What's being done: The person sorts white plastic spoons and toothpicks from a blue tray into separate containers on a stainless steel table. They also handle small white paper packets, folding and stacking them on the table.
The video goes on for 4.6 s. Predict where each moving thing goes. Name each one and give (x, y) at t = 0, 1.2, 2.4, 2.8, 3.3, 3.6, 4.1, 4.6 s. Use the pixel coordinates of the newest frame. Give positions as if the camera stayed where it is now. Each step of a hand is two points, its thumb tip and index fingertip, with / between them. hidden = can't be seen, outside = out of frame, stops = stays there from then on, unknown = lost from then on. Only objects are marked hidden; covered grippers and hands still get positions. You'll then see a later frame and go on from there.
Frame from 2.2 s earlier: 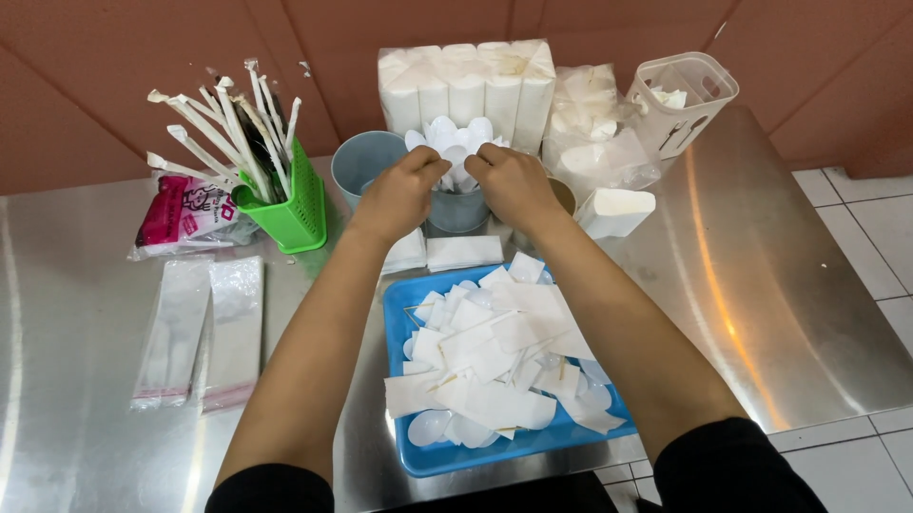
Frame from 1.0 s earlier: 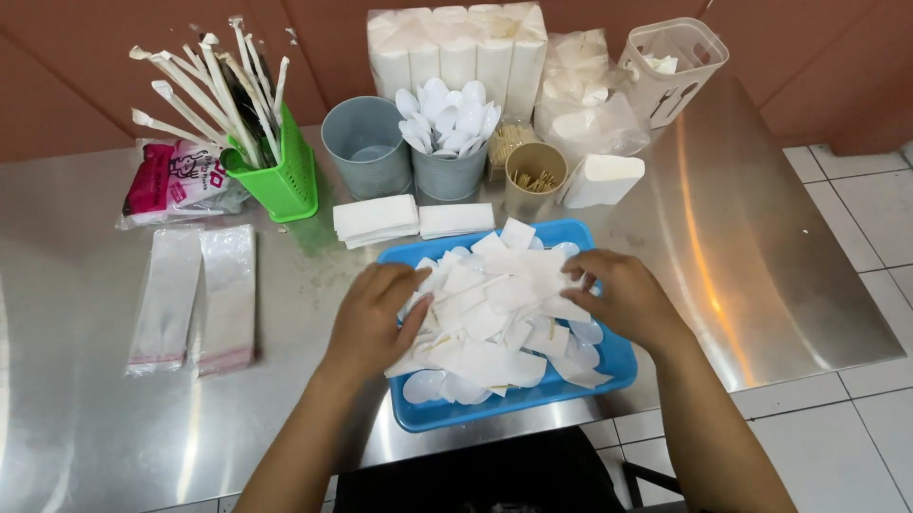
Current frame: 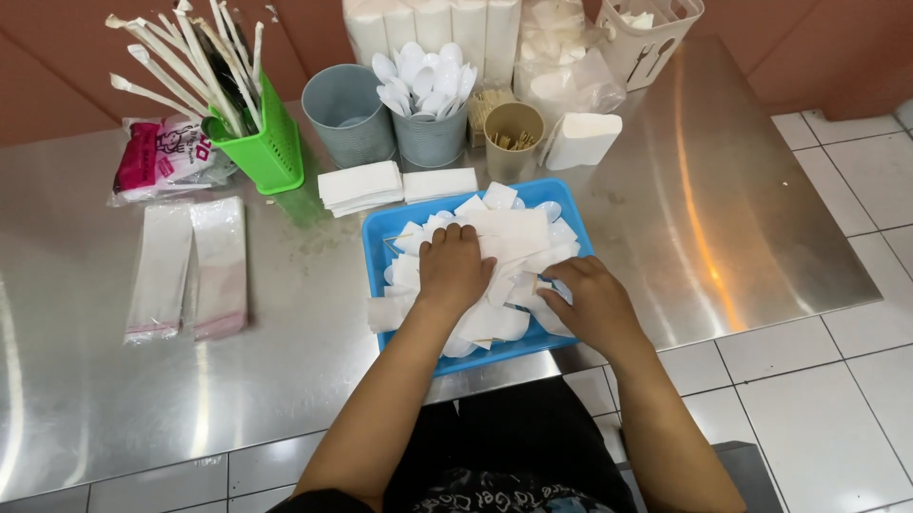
blue plastic tray: (478, 278) (448, 328) stops
folded white paper napkin: hidden hidden (476, 288) (562, 226) (563, 227) (563, 227) (563, 227) hidden
folded white paper napkin: hidden hidden hidden hidden hidden (486, 325) (545, 257) (567, 221)
left hand: (489, 258)/(469, 239) (356, 342)/(344, 330) (448, 292)/(451, 285) (466, 349)/(463, 319) (454, 319)/(456, 311) (471, 335)/(474, 330) (480, 315)/(481, 298) (439, 321)/(440, 308)
right hand: (547, 292)/(544, 276) (546, 321)/(552, 293) (511, 283)/(502, 279) (580, 234)/(581, 231) (547, 266)/(552, 246) (491, 333)/(480, 307) (566, 260)/(563, 262) (583, 232)/(583, 244)

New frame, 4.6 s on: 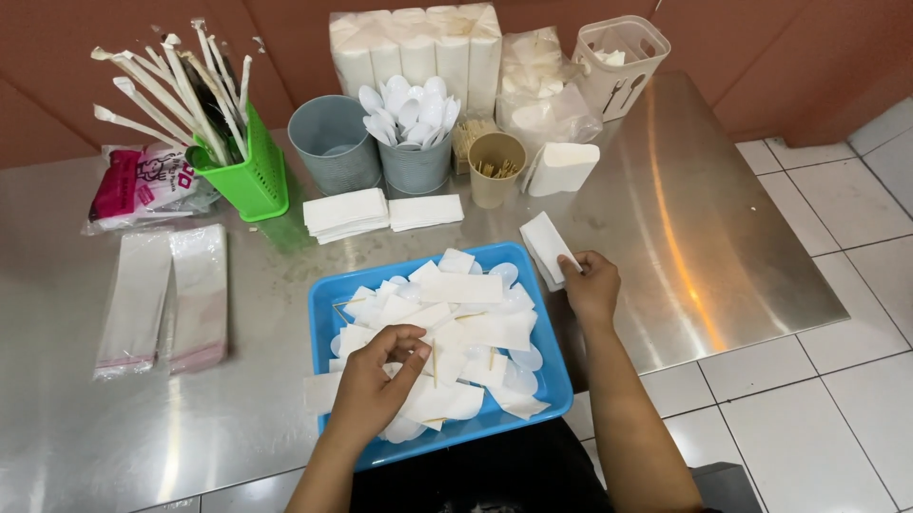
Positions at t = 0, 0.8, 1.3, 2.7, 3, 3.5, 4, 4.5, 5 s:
folded white paper napkin: hidden hidden hidden (543, 249) (539, 244) (412, 210) hidden hidden hidden
folded white paper napkin: (549, 248) (548, 256) (548, 256) (542, 245) (537, 239) (412, 210) hidden hidden hidden
left hand: (425, 351)/(426, 336) (425, 331)/(417, 312) (434, 299)/(429, 256) (248, 369)/(242, 353) (241, 367)/(237, 351) (238, 365)/(239, 352) (238, 365)/(239, 352) (239, 365)/(240, 352) (331, 347)/(327, 331)
right hand: (565, 258)/(566, 269) (479, 297)/(479, 268) (481, 282)/(471, 274) (530, 262)/(564, 243) (527, 262)/(549, 235) (436, 224)/(428, 209) (413, 203)/(406, 193) (422, 226)/(422, 221) (419, 330)/(411, 313)

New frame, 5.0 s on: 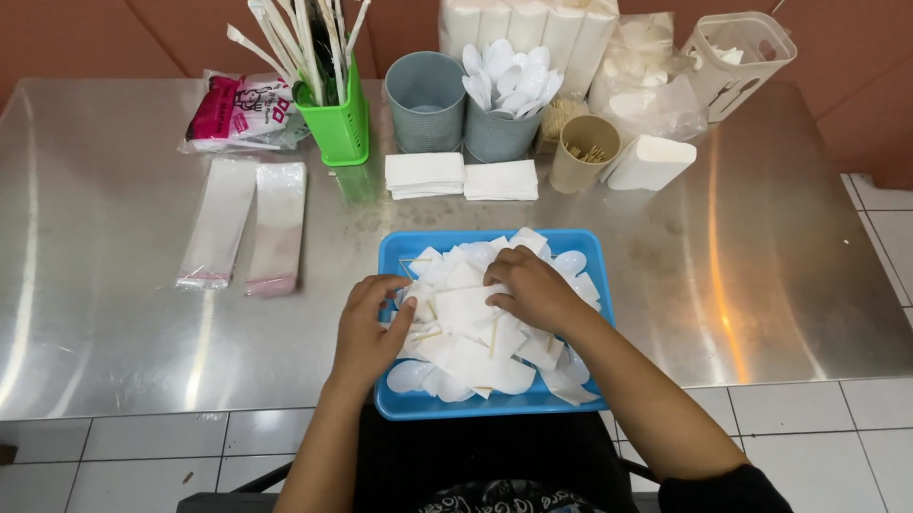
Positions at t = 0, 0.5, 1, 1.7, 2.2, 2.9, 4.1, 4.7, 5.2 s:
stack of folded white napkins: (468, 306) (458, 272) (384, 278) (423, 261) (445, 279) (374, 314) (421, 315) (456, 312) (445, 302)
left hand: (411, 299)/(409, 284) (465, 283)/(466, 266) (376, 277)/(388, 271) (413, 258)/(435, 248) (427, 272)/(451, 267) (376, 313)/(382, 294) (422, 313)/(429, 294) (440, 301)/(462, 293) (437, 298)/(459, 281)
right hand: (493, 299)/(486, 282) (479, 283)/(489, 262) (472, 288)/(476, 268) (519, 241)/(520, 234) (453, 256)/(456, 254) (506, 335)/(511, 320) (514, 349)/(520, 325) (560, 323)/(538, 316) (482, 330)/(463, 319)

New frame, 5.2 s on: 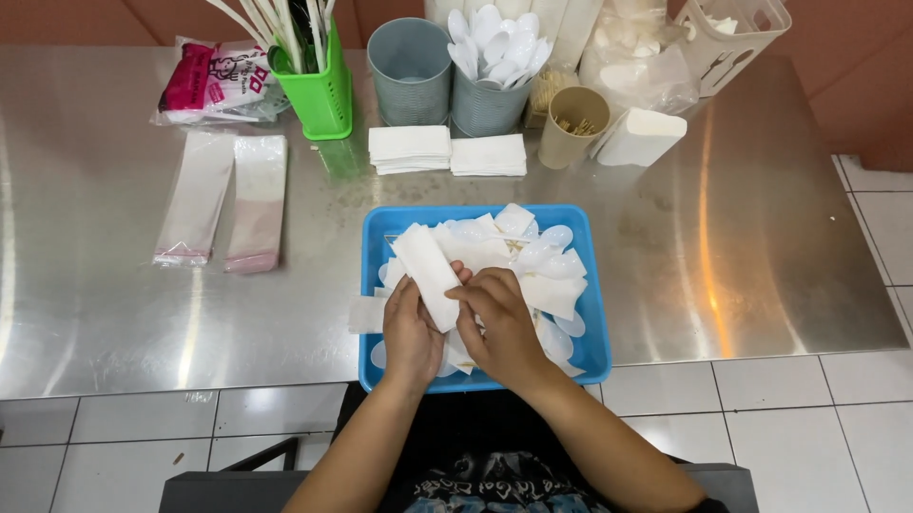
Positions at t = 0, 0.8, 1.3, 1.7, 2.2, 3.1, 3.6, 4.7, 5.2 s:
stack of folded white napkins: (428, 276) (356, 278) (372, 279) (387, 270) (422, 269) (363, 277) (387, 261) (466, 195) (481, 138)
left hand: (420, 273)/(443, 256) (357, 274)/(361, 261) (359, 273)/(377, 264) (377, 264)/(393, 253) (414, 258)/(431, 240) (346, 270)/(367, 265) (380, 264)/(401, 252) (454, 188)/(449, 177) (399, 140)/(375, 114)
right hand: (466, 305)/(446, 293) (482, 339)/(480, 320) (479, 331)/(477, 322) (495, 300)/(484, 292) (436, 266)/(442, 270) (453, 312)/(450, 284) (456, 293)/(457, 268) (486, 198)/(491, 188) (505, 127)/(497, 120)

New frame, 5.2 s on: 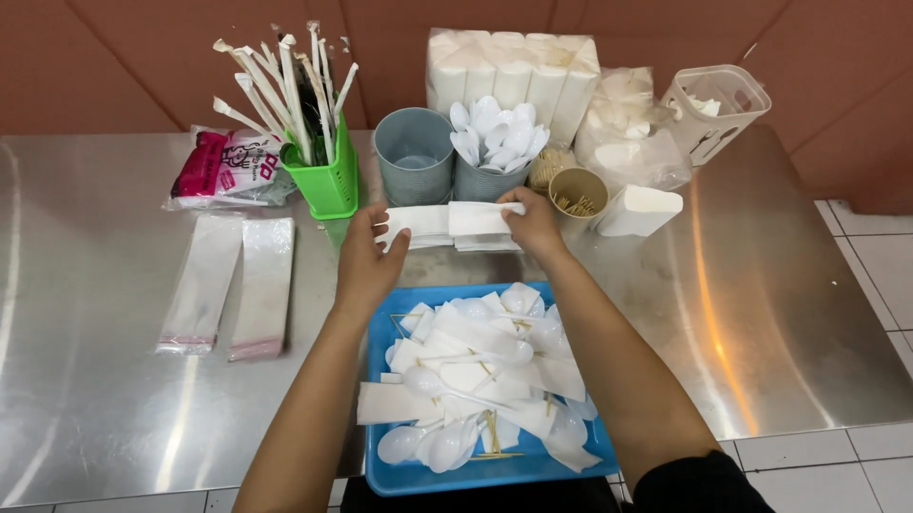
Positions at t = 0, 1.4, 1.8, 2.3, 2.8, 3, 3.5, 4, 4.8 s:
white plastic spoon: hidden (525, 259) (517, 115) (496, 124) hidden hidden hidden hidden hidden
white plastic spoon: hidden (489, 361) (474, 359) (461, 283) (532, 121) (541, 110) hidden hidden hidden
left hand: (406, 235)/(383, 210) (445, 370)/(452, 363) (431, 355)/(430, 356) (408, 308)/(420, 317) (500, 193)/(478, 164) (476, 194)/(480, 148) (462, 194)/(475, 140) (393, 381)/(401, 364) (462, 442)/(466, 425)
right hand: (507, 210)/(499, 204) (539, 272)/(540, 279) (512, 129)/(528, 131) (493, 150)/(494, 137) (555, 106)/(542, 79) (554, 94)/(544, 76) (514, 156)/(502, 129) (503, 339)/(486, 318) (533, 374)/(525, 371)

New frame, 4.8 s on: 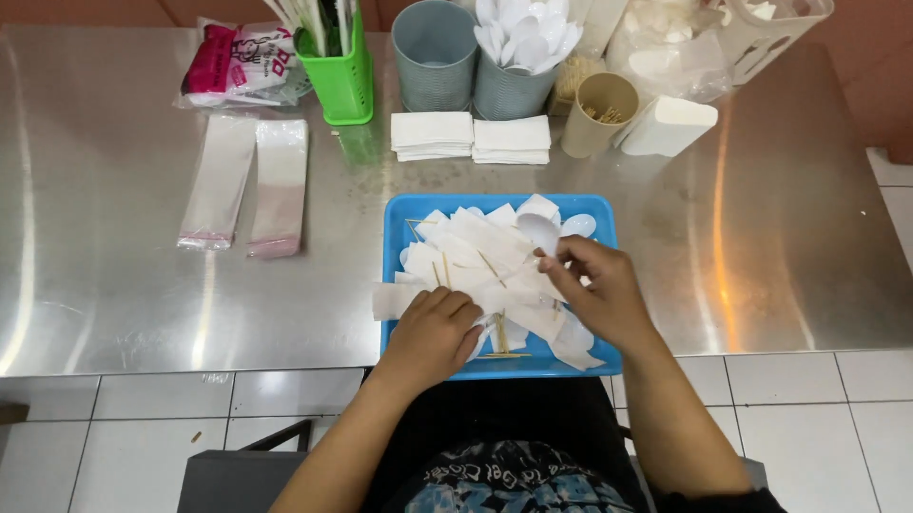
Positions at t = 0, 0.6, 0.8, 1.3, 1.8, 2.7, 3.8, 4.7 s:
white plastic spoon: (544, 242) (684, 266) (687, 187) outside hidden hidden hidden hidden
white plastic spoon: hidden hidden (516, 162) (511, 2) outside hidden hidden hidden
left hand: (475, 328)/(479, 315) (528, 261)/(540, 243) (529, 184)/(536, 172) (517, 26)/(526, 23) outside (502, 31)/(517, 19) (445, 339)/(449, 325) (419, 291)/(423, 264)
right hand: (550, 260)/(542, 258) (675, 277)/(670, 280) (669, 208)/(705, 161) outside outside (566, 24)/(560, 25) (532, 324)/(529, 304) (487, 324)/(483, 325)

